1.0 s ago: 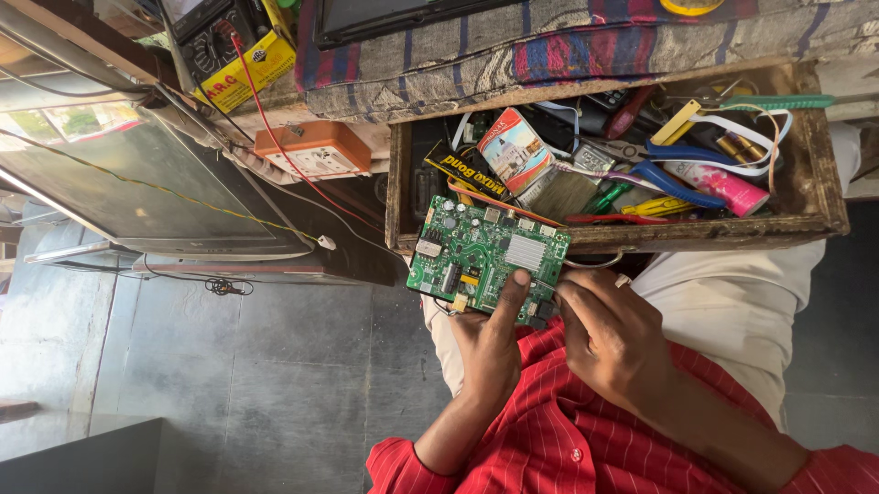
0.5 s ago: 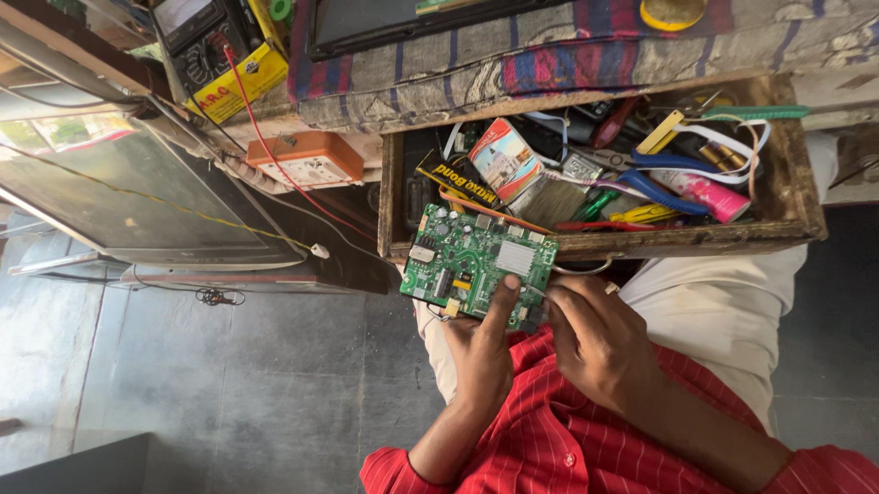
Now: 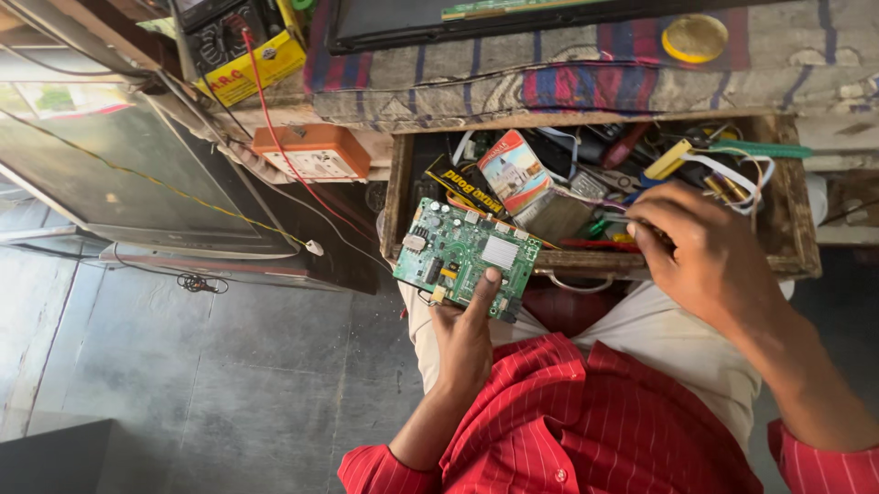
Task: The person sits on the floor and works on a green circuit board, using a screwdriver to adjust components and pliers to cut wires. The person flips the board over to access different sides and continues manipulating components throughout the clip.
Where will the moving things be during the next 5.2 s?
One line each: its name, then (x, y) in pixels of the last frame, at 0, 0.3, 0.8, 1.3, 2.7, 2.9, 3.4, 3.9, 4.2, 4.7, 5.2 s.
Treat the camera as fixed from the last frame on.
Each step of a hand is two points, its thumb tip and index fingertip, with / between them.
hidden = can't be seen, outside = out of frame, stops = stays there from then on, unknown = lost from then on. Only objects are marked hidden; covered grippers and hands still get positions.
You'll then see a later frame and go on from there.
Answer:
green circuit board: (467, 259) (462, 261) (460, 268) (459, 268) (475, 270) (475, 270) (478, 268) (478, 267) (476, 263) (475, 261) (485, 232)
pink and white toothbrush: (602, 203) (603, 203) (589, 201) (607, 197) (570, 310) (564, 338) (586, 316) (579, 308) (628, 259) (551, 252) (664, 202)
left hand: (491, 277)/(481, 257) (478, 282)/(469, 265) (448, 277)/(451, 257) (455, 279)/(462, 268) (484, 296)/(480, 293) (486, 290)/(493, 292) (487, 294)/(492, 293) (485, 295)/(484, 292) (480, 287)/(488, 278) (479, 290)/(487, 278) (489, 266)/(503, 278)
right hand: (637, 226)/(637, 210) (631, 249)/(619, 233) (616, 222)/(607, 199) (613, 212)/(616, 199) (582, 352)/(575, 328) (585, 362)/(579, 349) (622, 347)/(604, 315) (639, 335)/(603, 312) (684, 253)/(648, 236) (607, 229)/(564, 244) (700, 220)/(680, 203)

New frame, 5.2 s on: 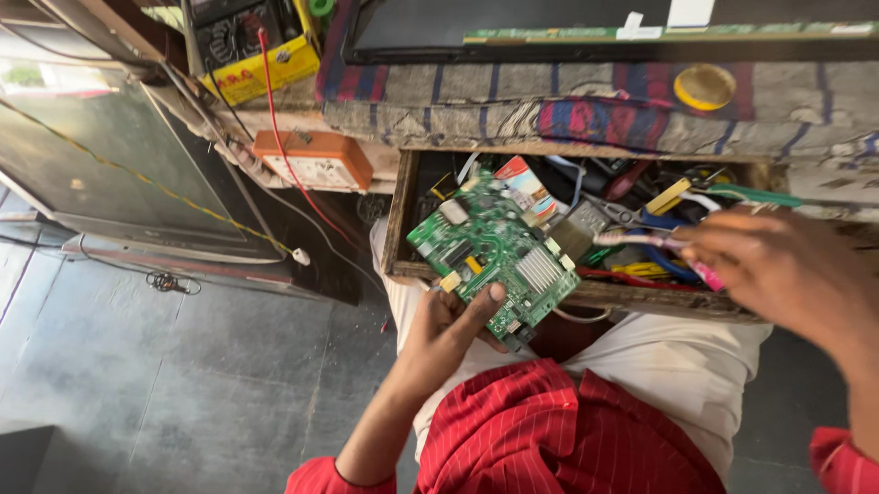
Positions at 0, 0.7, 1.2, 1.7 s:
green circuit board: (493, 258) (581, 254) (597, 188) (578, 170)
pink and white toothbrush: (666, 243) (774, 264) stops
left hand: (497, 292)/(507, 303) (564, 333)/(523, 301) (568, 262)/(537, 220) (558, 257)/(533, 188)
right hand: (694, 261)/(675, 244) (624, 279)/(654, 235) (633, 217)/(663, 178) (625, 217)/(645, 177)

